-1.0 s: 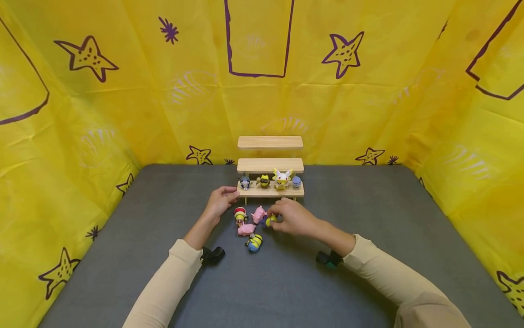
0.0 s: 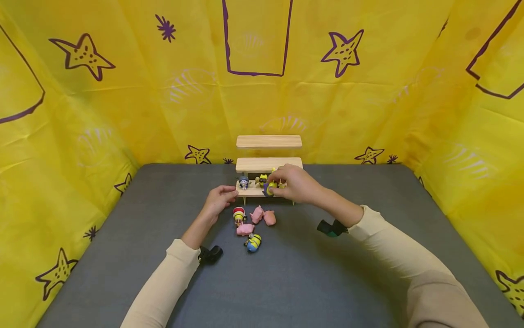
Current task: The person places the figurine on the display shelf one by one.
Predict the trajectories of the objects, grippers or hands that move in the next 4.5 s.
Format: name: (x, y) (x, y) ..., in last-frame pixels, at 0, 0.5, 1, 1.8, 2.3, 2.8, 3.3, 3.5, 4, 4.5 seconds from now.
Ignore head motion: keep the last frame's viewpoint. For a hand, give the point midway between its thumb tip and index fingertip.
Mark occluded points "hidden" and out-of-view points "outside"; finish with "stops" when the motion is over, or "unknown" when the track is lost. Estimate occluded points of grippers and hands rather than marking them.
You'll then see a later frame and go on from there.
yellow minion figurine in dark blue outfit: (269, 189) (270, 170) (260, 159) (251, 154) (248, 157) stops
right hand: (266, 190) (264, 168) (253, 157) (244, 150) (241, 153) (240, 154) (238, 155) (239, 169) (248, 210) (253, 233)

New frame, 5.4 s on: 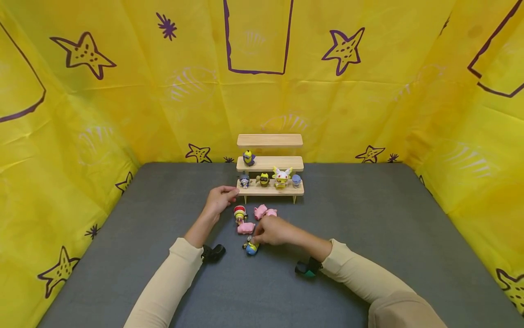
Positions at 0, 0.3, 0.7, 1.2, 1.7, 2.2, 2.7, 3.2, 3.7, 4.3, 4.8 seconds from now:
yellow minion figurine in light blue overalls: (252, 246) (251, 246) (251, 248) (250, 253) (249, 256) (260, 229) (268, 188) (270, 164) (265, 155) stops
right hand: (251, 245) (250, 246) (248, 247) (248, 252) (247, 255) (257, 229) (266, 188) (268, 161) (263, 153) stops

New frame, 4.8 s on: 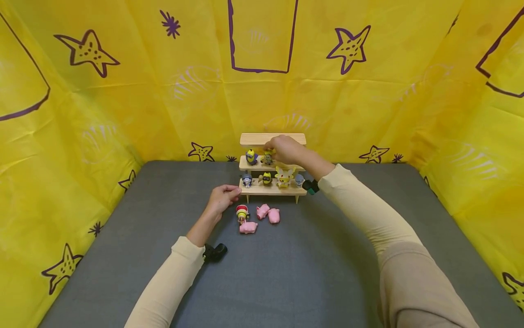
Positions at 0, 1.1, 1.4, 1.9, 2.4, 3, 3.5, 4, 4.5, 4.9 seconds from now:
pink pig figurine: (273, 216) (273, 216) (273, 216) (273, 216) (273, 214) (274, 221) (272, 221) (277, 221) (277, 212) (281, 197)
right hand: (265, 153) (269, 149) (272, 155) (270, 199) (269, 221) (273, 219) (268, 221) (272, 223) (273, 214) (278, 198)

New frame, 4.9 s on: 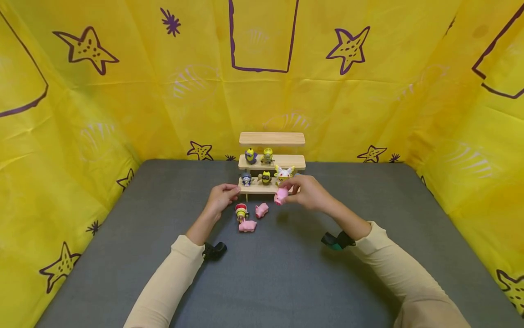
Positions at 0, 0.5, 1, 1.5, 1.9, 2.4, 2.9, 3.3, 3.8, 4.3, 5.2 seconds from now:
pink pig figurine: (281, 196) (285, 173) (286, 156) stops
right hand: (278, 196) (283, 173) (284, 155) (283, 156) (284, 157) (287, 150) (271, 169) (262, 187) (257, 210) (257, 215) (254, 218)

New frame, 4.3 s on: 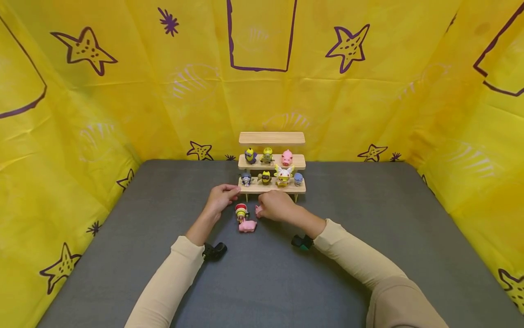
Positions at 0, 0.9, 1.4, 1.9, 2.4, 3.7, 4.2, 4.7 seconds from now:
pink pig figurine: (259, 210) (257, 215) (258, 187) (264, 150) (258, 135) stops
right hand: (257, 215) (254, 218) (252, 189) (260, 153) (254, 136) (257, 129) (255, 140) (248, 185)

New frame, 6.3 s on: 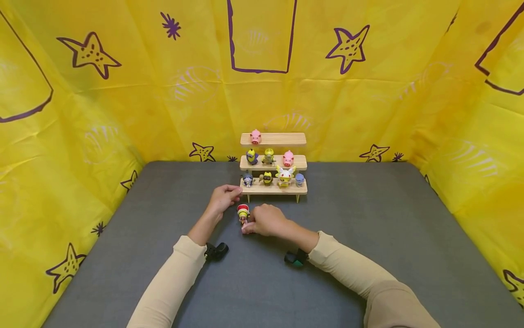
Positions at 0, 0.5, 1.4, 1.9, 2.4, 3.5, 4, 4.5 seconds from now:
pink pig figurine: (247, 228) (250, 235) (257, 227) (266, 190) (269, 164) (272, 135) stops
right hand: (244, 233) (244, 238) (251, 233) (256, 194) (262, 165) (265, 134) (265, 129) (267, 135)

